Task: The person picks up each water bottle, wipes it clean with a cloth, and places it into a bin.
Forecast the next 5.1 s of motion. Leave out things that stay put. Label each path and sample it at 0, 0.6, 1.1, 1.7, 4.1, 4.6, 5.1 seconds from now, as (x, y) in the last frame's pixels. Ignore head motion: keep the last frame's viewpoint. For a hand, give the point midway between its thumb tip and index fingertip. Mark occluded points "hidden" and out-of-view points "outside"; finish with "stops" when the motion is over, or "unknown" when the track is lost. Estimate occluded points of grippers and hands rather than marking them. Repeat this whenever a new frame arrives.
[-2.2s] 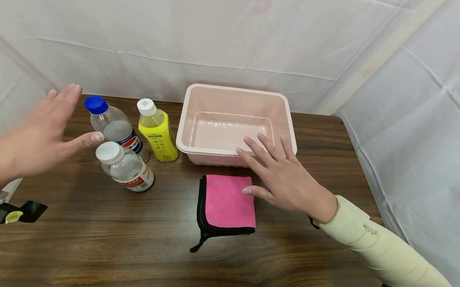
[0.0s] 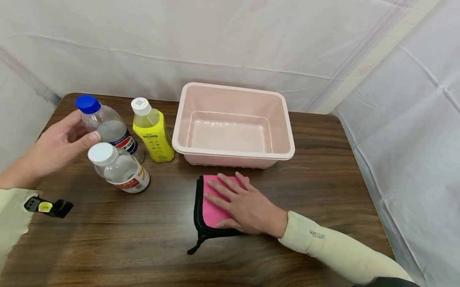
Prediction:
clear Pepsi bottle with blue cap: (113, 132) (113, 132) (114, 131) (103, 131) hidden hidden (76, 191)
left hand: (94, 127) (99, 127) (97, 131) (83, 134) unknown

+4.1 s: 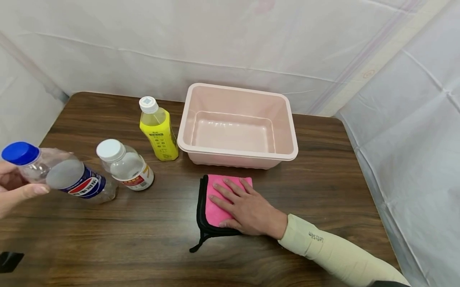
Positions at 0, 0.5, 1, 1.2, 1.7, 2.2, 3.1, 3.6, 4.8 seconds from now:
clear Pepsi bottle with blue cap: hidden hidden (84, 187) (88, 188) (99, 192) (116, 193) (149, 188) (162, 187) (183, 183)

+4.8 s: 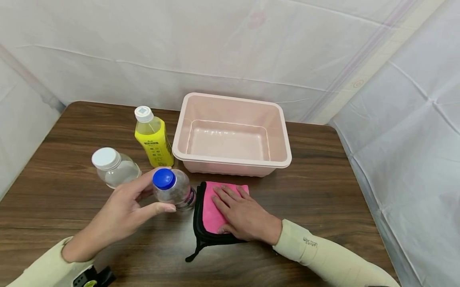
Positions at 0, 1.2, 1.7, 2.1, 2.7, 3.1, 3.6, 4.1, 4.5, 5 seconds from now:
clear Pepsi bottle with blue cap: (177, 190) (180, 189) (187, 190) (195, 188) (207, 186) (212, 185) (215, 184) stops
pink cloth with black trim: (223, 210) (226, 198) (230, 195) (238, 191) (242, 187) (242, 186) (240, 184) (237, 182) stops
left hand: (169, 192) (172, 190) (179, 189) (188, 188) (202, 185) (207, 184) (212, 181) stops
right hand: (209, 215) (219, 202) (227, 193) (235, 187) (239, 184) (238, 182) (234, 179) (230, 177) stops

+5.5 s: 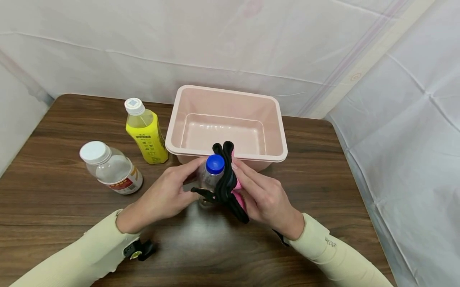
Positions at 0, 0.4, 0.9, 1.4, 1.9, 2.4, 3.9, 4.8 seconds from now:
pink cloth with black trim: (231, 183) (232, 184) (232, 189) (231, 199) (230, 200) (233, 201) (240, 189) (236, 186)
right hand: (226, 178) (228, 179) (230, 184) (225, 192) (225, 196) (227, 200) (238, 185) (232, 183)

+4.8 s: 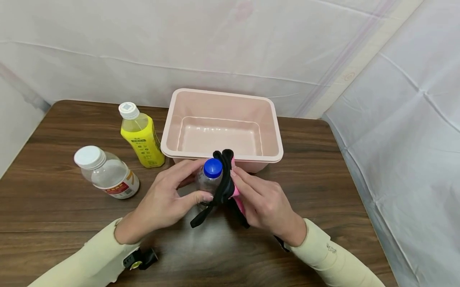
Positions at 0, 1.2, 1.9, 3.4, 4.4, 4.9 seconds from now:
pink cloth with black trim: (231, 187) (229, 205) (230, 202) (240, 190) (231, 185) (231, 202)
right hand: (227, 184) (222, 197) (225, 200) (238, 180) (227, 176) (224, 192)

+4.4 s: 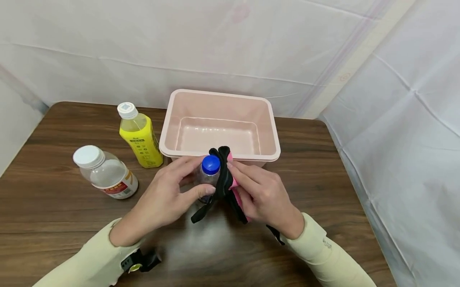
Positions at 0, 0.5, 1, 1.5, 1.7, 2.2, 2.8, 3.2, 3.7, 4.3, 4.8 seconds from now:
pink cloth with black trim: (229, 183) (229, 201) (229, 205) (232, 208) (234, 203) (244, 182) (232, 183) (235, 189) (235, 190) (238, 196) (236, 211)
right hand: (225, 175) (222, 191) (224, 201) (228, 206) (229, 198) (241, 170) (221, 172) (223, 174) (223, 175) (224, 184) (224, 198)

